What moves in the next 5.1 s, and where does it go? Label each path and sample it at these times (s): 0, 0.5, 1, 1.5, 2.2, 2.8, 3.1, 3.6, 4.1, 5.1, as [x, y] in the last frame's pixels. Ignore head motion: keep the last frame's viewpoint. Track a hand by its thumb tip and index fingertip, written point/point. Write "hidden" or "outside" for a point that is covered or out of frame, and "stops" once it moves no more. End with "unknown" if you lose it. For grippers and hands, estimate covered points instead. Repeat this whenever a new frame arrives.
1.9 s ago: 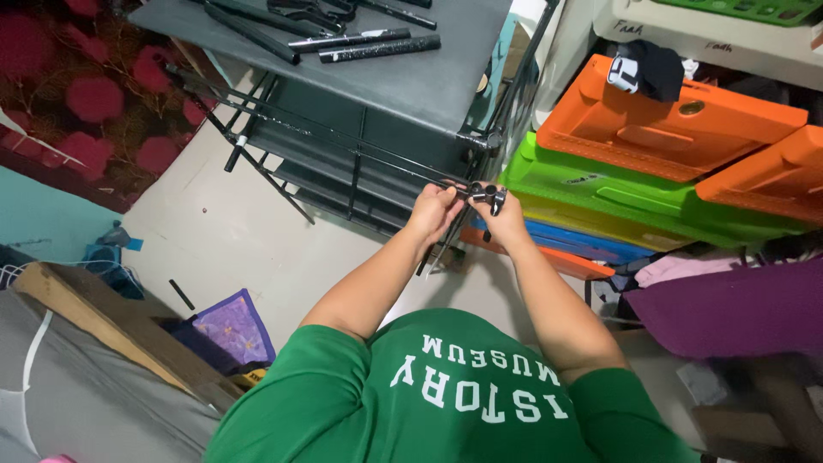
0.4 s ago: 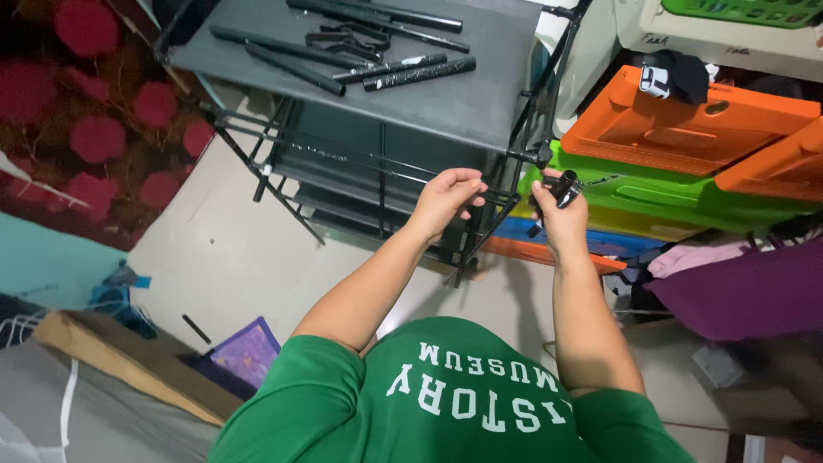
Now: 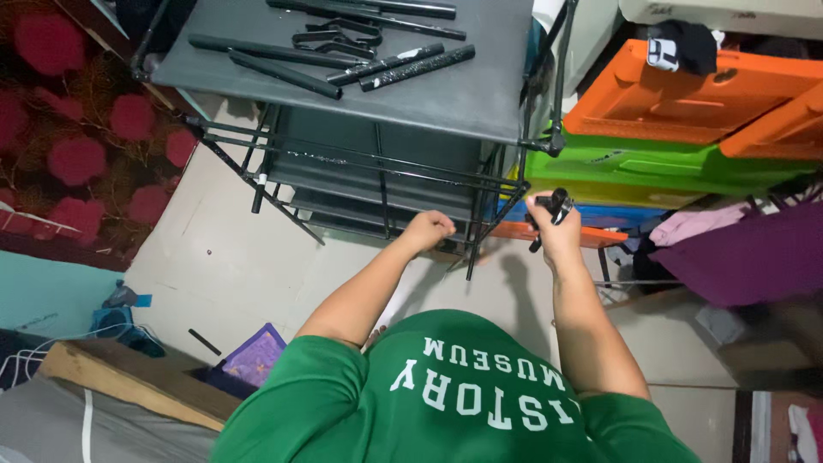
bunch of black plastic hooks and connectors: [554, 208] [489, 217] [435, 202] [522, 211] [635, 189] [582, 157] [565, 157] [550, 159] [540, 158] [545, 181]
short black tube with white label: [386, 64] [386, 64] [396, 55] [417, 59] [609, 176] [558, 152] [552, 144] [544, 139] [537, 136] [532, 162]
black rack with grey fabric shelves: [366, 135] [366, 135] [366, 135] [366, 135] [366, 135] [367, 122] [371, 121] [372, 113] stops
left hand: [458, 225]/[455, 222] [401, 200]/[401, 198] [391, 94]/[393, 86] [397, 84]/[398, 71] [530, 199]/[538, 177] [512, 189]/[514, 177] [516, 158]/[518, 128] [513, 113]/[516, 97] [514, 99]/[517, 84] [500, 126]/[499, 109]
right hand: [529, 203]/[532, 202] [468, 219]/[470, 212] [409, 208]/[416, 204] [489, 212]/[497, 208] [600, 181]/[611, 163] [554, 161]/[560, 144] [541, 161]/[546, 150] [533, 159]/[539, 144] [531, 165]/[536, 131] [533, 170]/[552, 139]

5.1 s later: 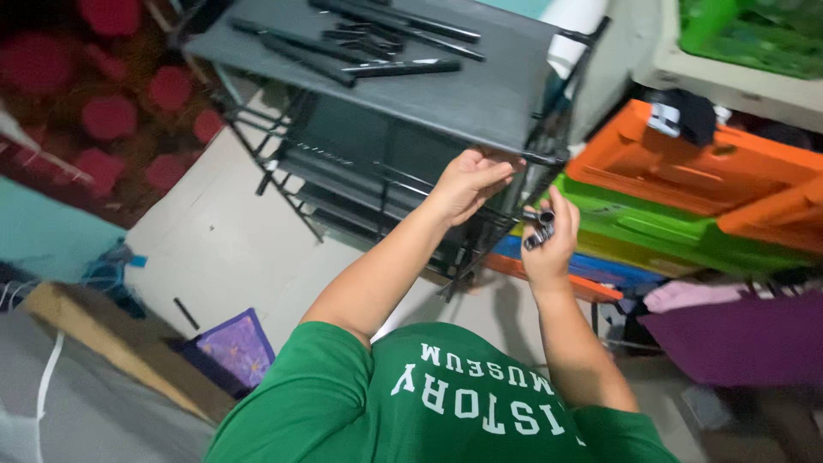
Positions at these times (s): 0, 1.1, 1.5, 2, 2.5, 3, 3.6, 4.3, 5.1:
bunch of black plastic hooks and connectors: [540, 226] [342, 200] [347, 210] [312, 148] [364, 89] [268, 125] [276, 117] [289, 133] [274, 142]
short black tube: [309, 60] [309, 60] [309, 60] [309, 60] [325, 62] [218, 85] [232, 71] [255, 93] [222, 101]
long black pole with white label: [288, 134] [284, 137] [304, 148] [288, 133] [264, 146] stops
black rack with grey fabric shelves: [386, 129] [319, 117] [319, 117] [319, 117] [322, 118] [306, 115] [309, 119] [298, 116] [287, 117]
left hand: [506, 166]/[509, 150] [301, 188]/[296, 173] [313, 198]/[309, 190] [314, 180]/[309, 171] [263, 98]/[259, 71] [256, 81]/[263, 59] [265, 72]/[275, 51] [261, 67]/[269, 46] [233, 73]/[240, 49]
right hand: [531, 214]/[553, 188] [331, 203]/[332, 193] [337, 215]/[341, 206] [321, 165]/[310, 132] [379, 93]/[374, 74] [245, 108]/[254, 95] [263, 104]/[268, 85] [281, 125]/[288, 108] [276, 151]/[274, 114]

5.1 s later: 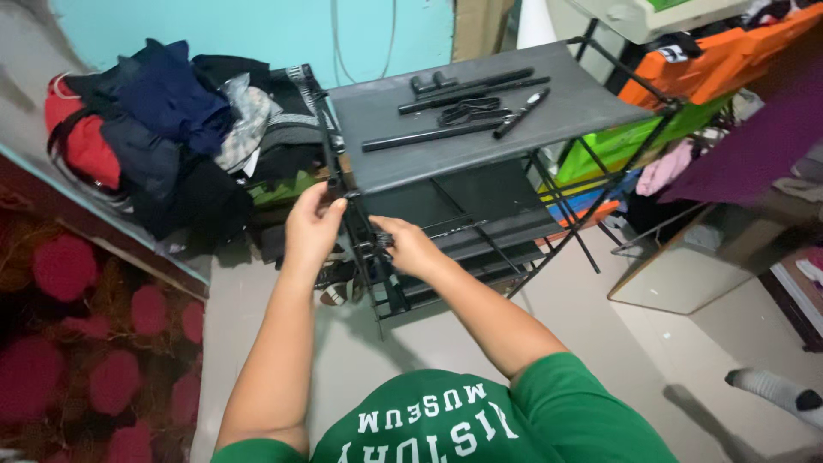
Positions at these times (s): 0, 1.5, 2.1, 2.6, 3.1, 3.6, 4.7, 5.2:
bunch of black plastic hooks and connectors: [383, 240] [641, 114] [625, 107] [586, 108] [591, 111] [538, 169] [479, 252] [489, 265]
short black tube: [355, 225] [335, 218] stops
long black pole with white label: [385, 273] [385, 273] [385, 273] [385, 273] [385, 273] [385, 273] [367, 231] [372, 242]
left hand: [343, 200]/[335, 178] [562, 144]/[557, 113] [546, 138]/[528, 103] [384, 134]/[347, 130] [442, 146]/[431, 125] [462, 183]/[465, 163] [397, 275]/[400, 264] [406, 282]/[385, 274]
right hand: [387, 247]/[371, 218] [639, 114]/[641, 101] [623, 111]/[626, 92] [587, 111]/[592, 103] [574, 114]/[579, 101] [524, 180]/[520, 170] [472, 262]/[473, 255] [497, 273]/[486, 261]

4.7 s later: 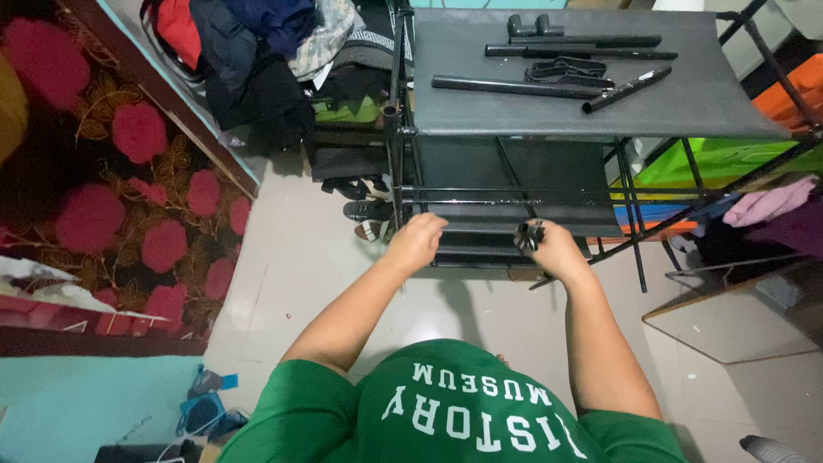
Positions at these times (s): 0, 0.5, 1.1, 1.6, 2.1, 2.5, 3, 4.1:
bunch of black plastic hooks and connectors: [530, 235] [535, 250] [537, 251] [534, 253] [546, 249] [553, 265] [579, 280] [657, 275]
long black pole with white label: [420, 180] [422, 191] [438, 187] [449, 191] [460, 210] [492, 240] [515, 279] [764, 267]
left hand: [438, 234]/[444, 223] [445, 241]/[426, 228] [446, 231]/[431, 226] [442, 244]/[432, 246] [432, 284]/[417, 293] [427, 316]/[409, 327] [434, 344]/[415, 351] [522, 274]/[501, 264]
right hand: [519, 243]/[522, 236] [541, 261]/[533, 245] [533, 258]/[533, 248] [532, 257]/[530, 247] [539, 254]/[539, 240] [541, 268]/[544, 253] [558, 282]/[561, 268] [640, 253]/[637, 240]

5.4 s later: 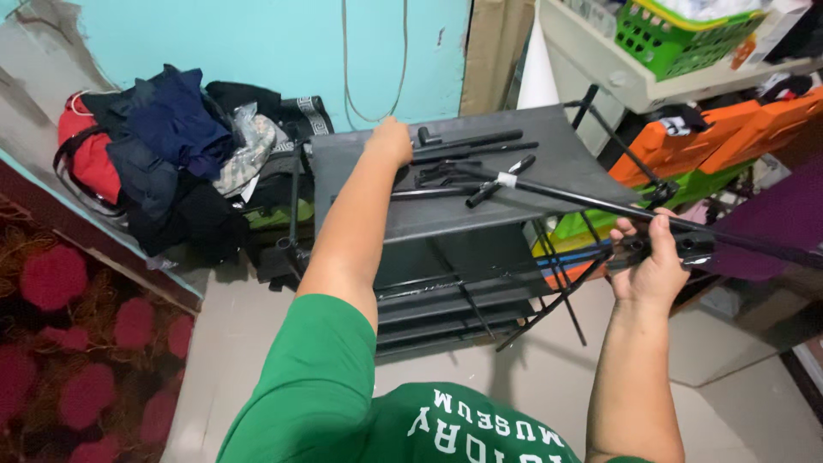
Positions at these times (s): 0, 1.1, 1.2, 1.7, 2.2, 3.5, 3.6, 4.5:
bunch of black plastic hooks and connectors: [662, 248] [644, 226] [648, 230] [680, 271] [713, 299] [507, 150] [483, 136] [439, 90]
long black pole with white label: [649, 216] [621, 201] [621, 205] [642, 245] [692, 278] [339, 127] [330, 122] [282, 112]
black elbow connector: hidden [407, 181] [407, 186] [422, 225] [442, 262] [103, 223] [95, 214] [52, 189]
left hand: [403, 150]/[405, 136] [393, 156]/[407, 162] [386, 162]/[403, 171] [424, 224]/[422, 213] [454, 262]/[453, 249] [250, 145]/[250, 142] [240, 142]/[240, 137] [181, 125]/[198, 126]
right hand: [661, 220]/[660, 212] [636, 199]/[625, 195] [644, 203]/[630, 200] [672, 243]/[663, 235] [700, 271]/[695, 262] [489, 162]/[500, 157] [473, 146]/[484, 139] [431, 95]/[435, 81]

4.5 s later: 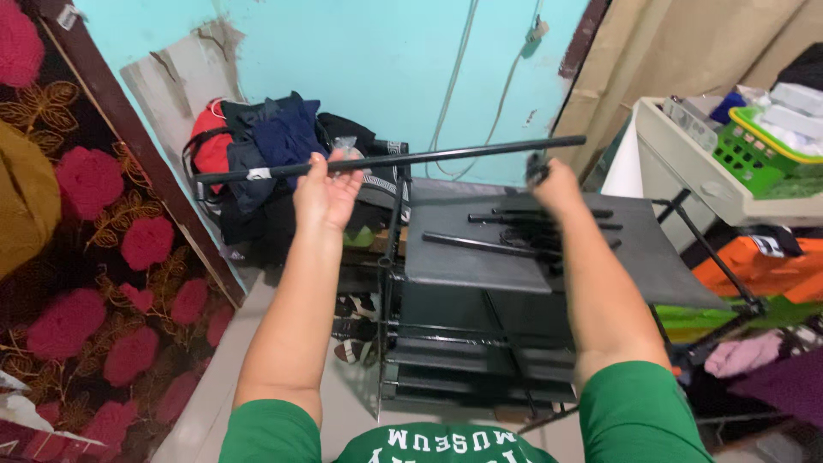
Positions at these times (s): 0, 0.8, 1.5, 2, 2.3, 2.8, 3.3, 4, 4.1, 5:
bunch of black plastic hooks and connectors: [538, 168] [777, 276] outside outside outside outside [820, 316] [819, 283] outside [790, 235]
long black pole with white label: [396, 159] [472, 229] [527, 290] [528, 292] [547, 296] [586, 301] [575, 239] [580, 203] [576, 203] [577, 183]
black elbow connector: [204, 183] [265, 236] [305, 275] [303, 273] [325, 269] [357, 262] [353, 201] [356, 156] [354, 165] [383, 150]
black elbow connector: hidden [752, 265] outside outside outside outside [810, 307] [803, 260] [803, 253] [778, 219]
left hand: [314, 153]/[325, 156] [382, 215]/[388, 212] [425, 261]/[428, 251] [427, 265]/[429, 250] [449, 266]/[451, 256] [487, 268]/[486, 262] [483, 214]/[485, 211] [469, 169]/[473, 171] [468, 171]/[475, 171] [380, 135]/[382, 127]
right hand: [529, 172]/[535, 160] [789, 262]/[752, 268] outside/[811, 340] outside/[804, 338] outside outside [815, 285]/[795, 284] [809, 253]/[820, 252] [808, 246]/[818, 244] [791, 208]/[795, 201]

